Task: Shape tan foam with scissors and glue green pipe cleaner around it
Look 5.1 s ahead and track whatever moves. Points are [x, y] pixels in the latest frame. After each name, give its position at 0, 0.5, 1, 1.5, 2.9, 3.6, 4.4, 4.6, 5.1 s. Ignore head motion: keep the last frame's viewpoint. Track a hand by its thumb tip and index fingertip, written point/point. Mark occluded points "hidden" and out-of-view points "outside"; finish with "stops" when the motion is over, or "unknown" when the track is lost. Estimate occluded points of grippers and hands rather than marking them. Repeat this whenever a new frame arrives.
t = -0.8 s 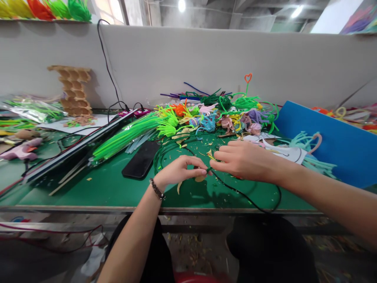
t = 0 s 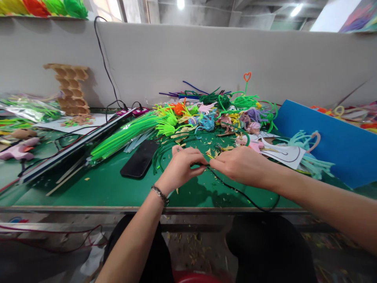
tan foam leaf with green trim: hidden hidden [191, 181] [189, 196] [191, 200] [190, 200] [190, 199] stops
dark green pipe cleaner: [209, 166] [209, 165] [252, 89] [243, 97] [212, 173] [215, 162] [270, 138] [281, 148] [289, 137]
left hand: [205, 165]/[205, 168] [203, 158]/[204, 162] [211, 170]/[208, 173] [214, 184]/[205, 188] [214, 179]/[203, 183] [214, 163]/[204, 170] [214, 175]/[200, 181] [214, 174]/[201, 182] [218, 187]/[202, 193]
right hand: [219, 164]/[219, 170] [211, 163]/[214, 173] [217, 166]/[213, 164] [215, 179]/[210, 172] [222, 170]/[224, 174] [215, 158]/[228, 168] [225, 167]/[217, 165] [224, 167]/[217, 163] [223, 180]/[227, 179]

